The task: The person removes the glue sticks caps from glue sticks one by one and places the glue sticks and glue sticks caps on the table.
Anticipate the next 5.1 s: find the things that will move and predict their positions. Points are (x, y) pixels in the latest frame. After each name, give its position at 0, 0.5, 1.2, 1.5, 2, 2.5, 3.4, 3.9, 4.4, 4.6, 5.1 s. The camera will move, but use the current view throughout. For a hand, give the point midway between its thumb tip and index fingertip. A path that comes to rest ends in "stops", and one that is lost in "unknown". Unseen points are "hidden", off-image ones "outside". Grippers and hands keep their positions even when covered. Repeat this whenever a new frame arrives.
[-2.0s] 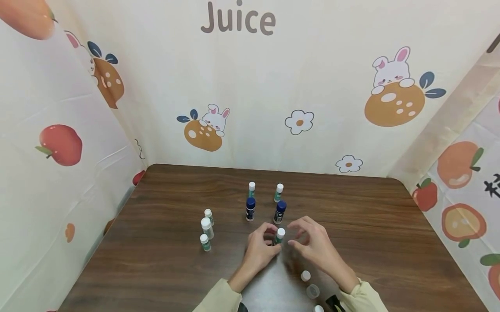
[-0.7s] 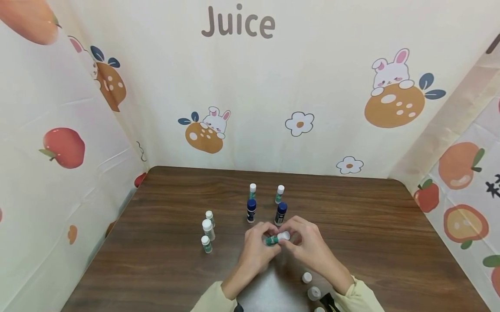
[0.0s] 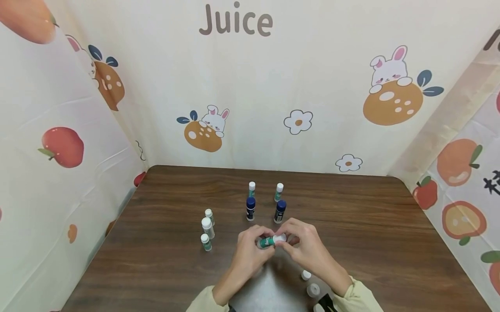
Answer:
green glue stick: (266, 243) (261, 246) (244, 246) (237, 248) (221, 253) (207, 255) (203, 256) stops
white glue stick cap: (280, 239) (286, 238) (294, 237) (298, 241) (301, 249) (304, 255) (303, 260) stops
left hand: (274, 245) (266, 248) (247, 248) (239, 250) (222, 255) (209, 257) (204, 255) (203, 245) (219, 232) (225, 228) (237, 221)
right hand: (275, 243) (282, 243) (290, 241) (296, 245) (300, 252) (302, 258) (304, 261) (315, 254) (311, 236) (307, 231) (293, 223)

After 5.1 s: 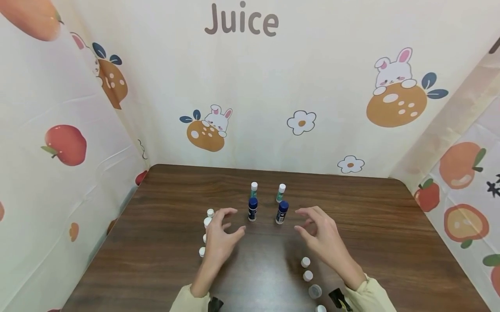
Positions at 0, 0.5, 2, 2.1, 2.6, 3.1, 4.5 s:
dark blue glue stick cap: (253, 202) (253, 202) (256, 202) (257, 202) (259, 206) (261, 210) (268, 211)
left hand: (240, 222) (247, 217) (257, 208) (258, 208) (257, 211) (257, 215) (250, 216)
right hand: (296, 224) (285, 216) (259, 208) (258, 208) (256, 210) (256, 213) (264, 216)

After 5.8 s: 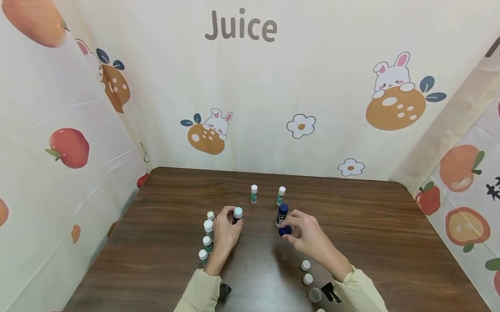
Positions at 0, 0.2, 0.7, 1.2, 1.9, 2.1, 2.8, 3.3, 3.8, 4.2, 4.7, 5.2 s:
dark blue glue stick cap: (285, 231) (289, 234) (296, 242) (299, 248) stops
left hand: (238, 216) (238, 217) (237, 217) (238, 214) (246, 206) (248, 206) (267, 214) (274, 217) (281, 217) stops
right hand: (282, 235) (285, 239) (294, 246) (296, 252) (300, 251) (304, 249) (316, 242) (314, 232) (304, 222) (297, 220) (294, 217) (289, 216)

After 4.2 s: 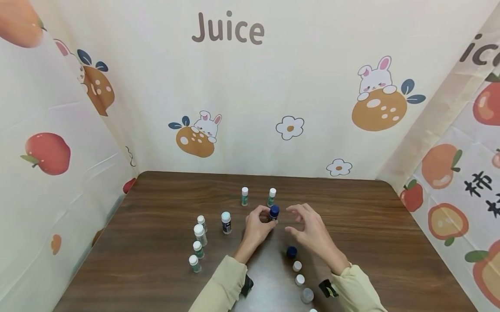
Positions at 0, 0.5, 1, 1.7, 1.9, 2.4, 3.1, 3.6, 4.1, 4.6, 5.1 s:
dark blue glue stick: (273, 218) (271, 220) (268, 221) (264, 226) (263, 229) (263, 233) (264, 235) (263, 235) (261, 235) (253, 235) (244, 235)
dark blue glue stick cap: (274, 210) (276, 211) (276, 214) (277, 220) (275, 223) (276, 226) (276, 227) (276, 225) (278, 223) (279, 224) (282, 225)
left hand: (275, 219) (275, 219) (273, 222) (271, 227) (271, 229) (270, 233) (269, 235) (266, 237) (262, 237) (255, 238) (245, 238)
right hand: (287, 222) (285, 219) (280, 218) (273, 224) (272, 226) (274, 229) (274, 231) (274, 228) (276, 227) (277, 228) (280, 229)

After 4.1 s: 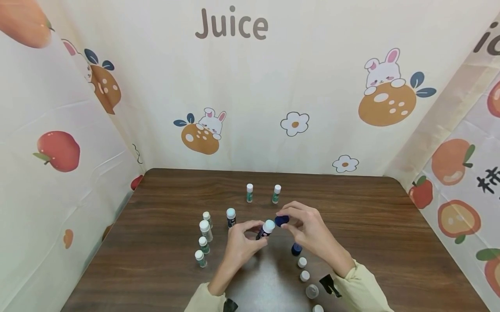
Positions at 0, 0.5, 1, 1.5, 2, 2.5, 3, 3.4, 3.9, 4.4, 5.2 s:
dark blue glue stick: (265, 231) (257, 232) (248, 232) (239, 232) (234, 231) (231, 231) stops
dark blue glue stick cap: (282, 220) (283, 221) (286, 222) (289, 223) (292, 225) (295, 230) (296, 234) stops
left hand: (267, 234) (259, 234) (249, 234) (240, 233) (235, 231) (232, 232) (229, 232) (229, 230) (230, 223) (242, 211) (254, 200)
right hand: (280, 224) (281, 225) (285, 226) (288, 227) (290, 228) (293, 234) (295, 236) (293, 237) (300, 235) (309, 228) (297, 212)

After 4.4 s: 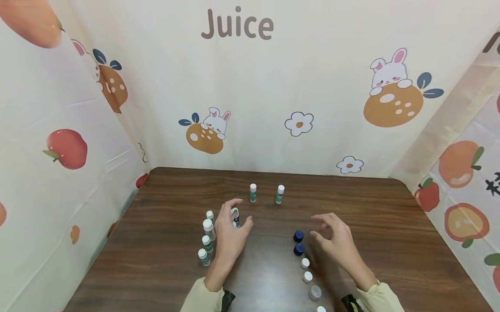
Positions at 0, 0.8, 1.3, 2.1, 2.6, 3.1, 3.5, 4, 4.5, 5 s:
green glue stick: (253, 196) (253, 196) (253, 196) (257, 199) (258, 198) (262, 199) (264, 203) (261, 212) (259, 222) (255, 233)
white glue stick cap: (253, 187) (253, 187) (253, 188) (260, 192) (260, 190) (265, 191) (269, 196) (268, 205) (268, 216) (273, 217)
left hand: (246, 210) (258, 200) (255, 196) (258, 197) (260, 195) (265, 196) (269, 201) (267, 210) (266, 222) (259, 235)
right hand: (313, 229) (300, 212) (289, 204) (277, 204) (278, 202) (278, 198) (274, 198) (266, 207) (265, 219) (271, 221)

